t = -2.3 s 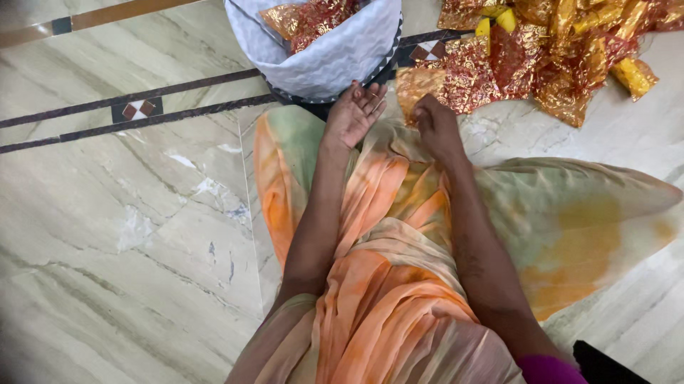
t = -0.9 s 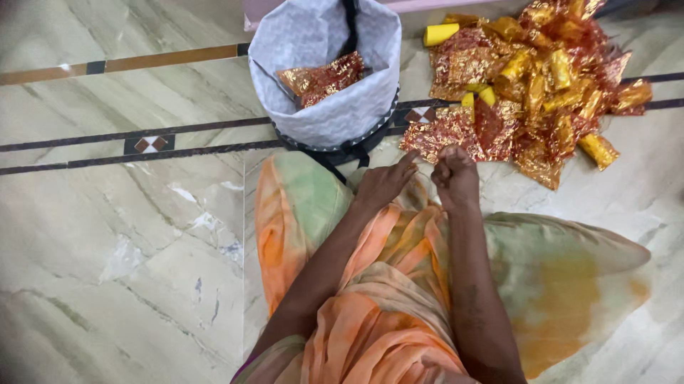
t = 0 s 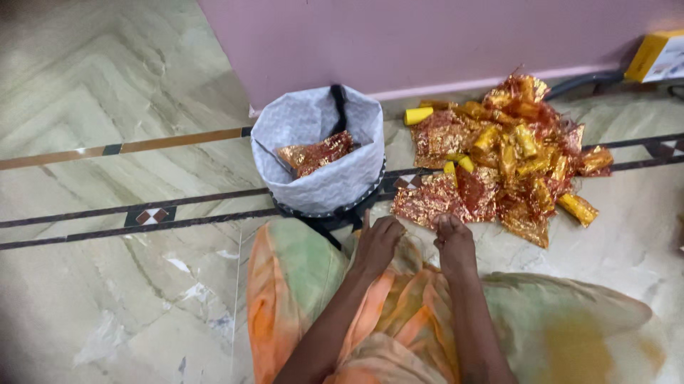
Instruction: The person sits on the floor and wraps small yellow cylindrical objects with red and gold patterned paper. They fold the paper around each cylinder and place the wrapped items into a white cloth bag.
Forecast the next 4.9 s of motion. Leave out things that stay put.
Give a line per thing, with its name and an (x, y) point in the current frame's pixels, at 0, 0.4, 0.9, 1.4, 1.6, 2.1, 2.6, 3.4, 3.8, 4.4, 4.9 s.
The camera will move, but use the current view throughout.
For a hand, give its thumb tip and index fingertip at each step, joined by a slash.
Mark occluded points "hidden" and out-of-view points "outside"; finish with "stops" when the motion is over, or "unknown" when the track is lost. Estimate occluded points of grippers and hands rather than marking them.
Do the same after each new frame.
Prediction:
orange and gold drawstring pouch: hidden hidden (418, 238) (390, 231) (394, 234) (303, 99) (301, 136) stops
red and gold drawstring pouch: (424, 204) (424, 204) (424, 204) (424, 204) (424, 204) (424, 204) (422, 170) (383, 175) (365, 179) (381, 168) (382, 170)
left hand: (400, 233)/(402, 229) (392, 194)/(400, 188) (417, 220)/(411, 225) (392, 207)/(390, 216) (396, 202)/(394, 215) (286, 100)/(286, 101) (421, 174)/(424, 168) (379, 186)/(385, 179) (365, 181)/(377, 174) (388, 199)/(376, 171) (385, 196)/(375, 174)
right hand: (445, 215)/(439, 221) (413, 191)/(411, 198) (449, 188)/(445, 192) (398, 216)/(397, 223) (400, 213)/(406, 225) (446, 189)/(447, 186) (447, 189)/(445, 185) (431, 186)/(430, 179) (410, 192)/(409, 177) (421, 187)/(422, 188) (419, 191)/(417, 184)

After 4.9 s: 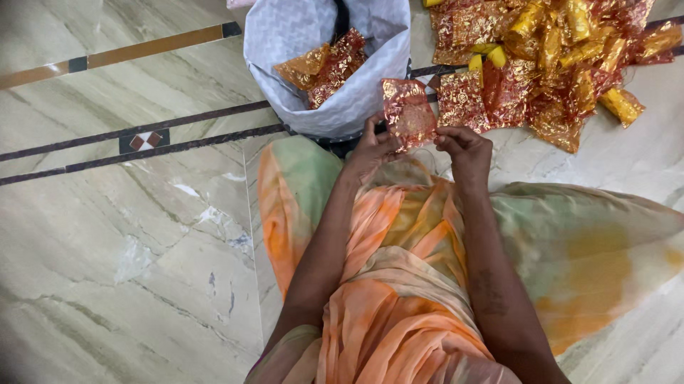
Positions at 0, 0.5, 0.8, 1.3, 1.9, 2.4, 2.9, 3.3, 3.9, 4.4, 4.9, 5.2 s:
red and gold drawstring pouch: (408, 113) (423, 136) (419, 137) (414, 140) (411, 137) (384, 148) (429, 169) (407, 176) (394, 164) (392, 181) hidden hidden
left hand: (400, 142)/(390, 117) (404, 156)/(382, 120) (404, 154)/(398, 125) (395, 138)/(398, 130) (377, 122)/(380, 125) (345, 114)/(346, 118) (381, 126)/(380, 128) (360, 121)/(360, 126) (379, 129)/(381, 131) (413, 164)/(411, 157) (415, 165)/(419, 159) (431, 179)/(429, 184)
right hand: (440, 138)/(439, 129) (448, 134)/(448, 129) (445, 135)/(445, 131) (445, 136)/(442, 131) (444, 138)/(441, 133) (438, 155)/(428, 152) (476, 139)/(479, 140) (419, 160)/(416, 165) (417, 152)/(423, 152) (433, 146)/(439, 146) (447, 148)/(452, 149) (457, 150)/(461, 148)

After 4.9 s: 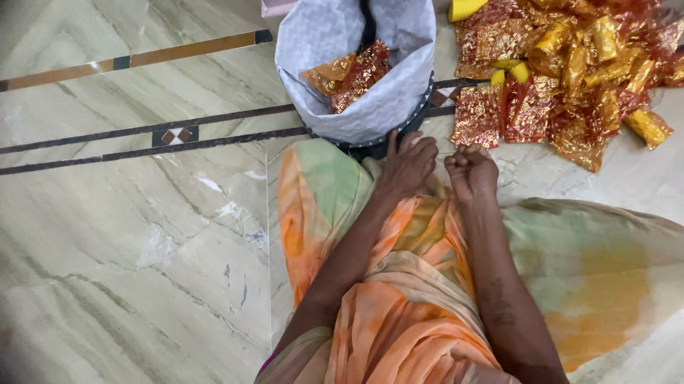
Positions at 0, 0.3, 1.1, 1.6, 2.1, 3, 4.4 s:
red and gold drawstring pouch: hidden hidden (401, 176) (404, 187) (416, 177) hidden (363, 57)
left hand: (429, 166)/(433, 161) (444, 181)/(442, 186) (456, 195)/(447, 190) (464, 195)/(448, 195) (388, 128)/(400, 144) (429, 154)/(428, 165) (365, 7)/outside
right hand: (463, 151)/(467, 152) (472, 154)/(476, 152) (473, 152)/(471, 157) (485, 145)/(487, 151) (422, 149)/(414, 138) (461, 138)/(452, 142) (423, 176)/(417, 172)

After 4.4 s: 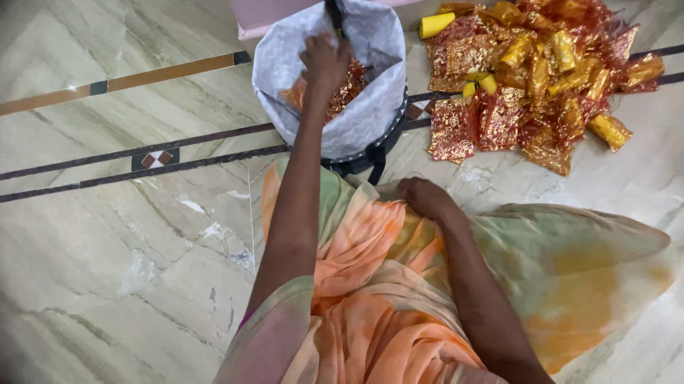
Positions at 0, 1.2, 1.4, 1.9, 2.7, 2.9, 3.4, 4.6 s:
red and gold drawstring pouch: (346, 83) (335, 96) stops
red and gold drawstring pouch: (453, 129) (395, 161) (401, 166) (393, 176) (394, 172) (403, 172) (404, 173) (397, 165)
left hand: (348, 38)/(326, 28) (376, 156)/(363, 157) (384, 158)/(371, 152) (386, 152)/(386, 143) (378, 152)/(376, 144) (373, 147)/(377, 145) (366, 142)/(373, 140) (350, 143)/(346, 126)
right hand: (408, 192)/(402, 189) (426, 156)/(417, 154) (427, 157)/(422, 158) (412, 167)/(408, 168) (444, 152)/(431, 146) (454, 149)/(443, 148) (458, 147)/(448, 147) (465, 149)/(457, 147)

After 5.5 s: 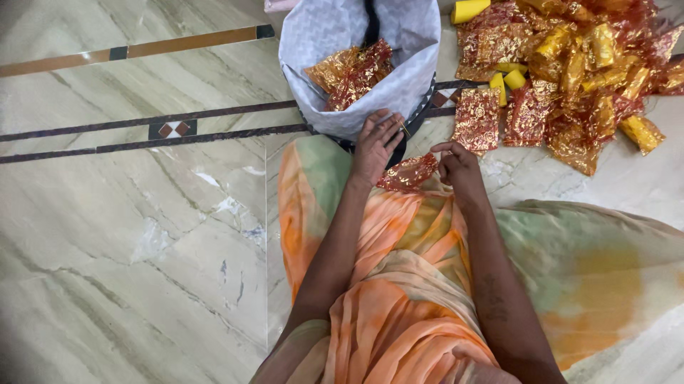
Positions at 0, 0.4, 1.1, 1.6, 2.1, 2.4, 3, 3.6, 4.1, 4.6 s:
red and gold drawstring pouch: (409, 174) (417, 169) (425, 159) (404, 170) (430, 160) (432, 158) (436, 155) (409, 174) (387, 191) (382, 192)
left hand: (382, 125)/(385, 112) (436, 131)/(438, 120) (440, 168)/(435, 156) (433, 167)/(431, 162) (428, 180)/(429, 146) (449, 174)/(450, 149) (404, 157)/(410, 149) (458, 178)/(464, 168) (446, 193)/(442, 189) (443, 188)/(436, 190)
right hand: (443, 153)/(433, 149) (439, 147)/(432, 152) (471, 138)/(466, 141) (469, 136)/(462, 142) (484, 140)/(479, 142) (474, 138)/(468, 140) (518, 139)/(514, 143) (503, 136)/(498, 141) (486, 139)/(484, 146) (482, 137)/(479, 143)

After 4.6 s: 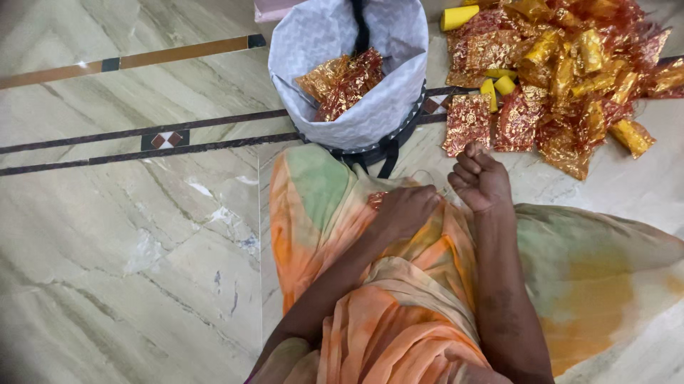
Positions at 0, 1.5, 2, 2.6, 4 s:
red and gold drawstring pouch: (378, 201) (390, 157) (394, 166) (394, 219) (340, 91)
left hand: (437, 197)/(431, 198) (404, 169)/(411, 165) (425, 190)/(434, 158) (411, 177)/(403, 195) (413, 85)/(405, 82)
right hand: (474, 146)/(471, 152) (431, 177)/(428, 170) (435, 172)/(438, 166) (426, 173)/(428, 164) (451, 161)/(451, 151)

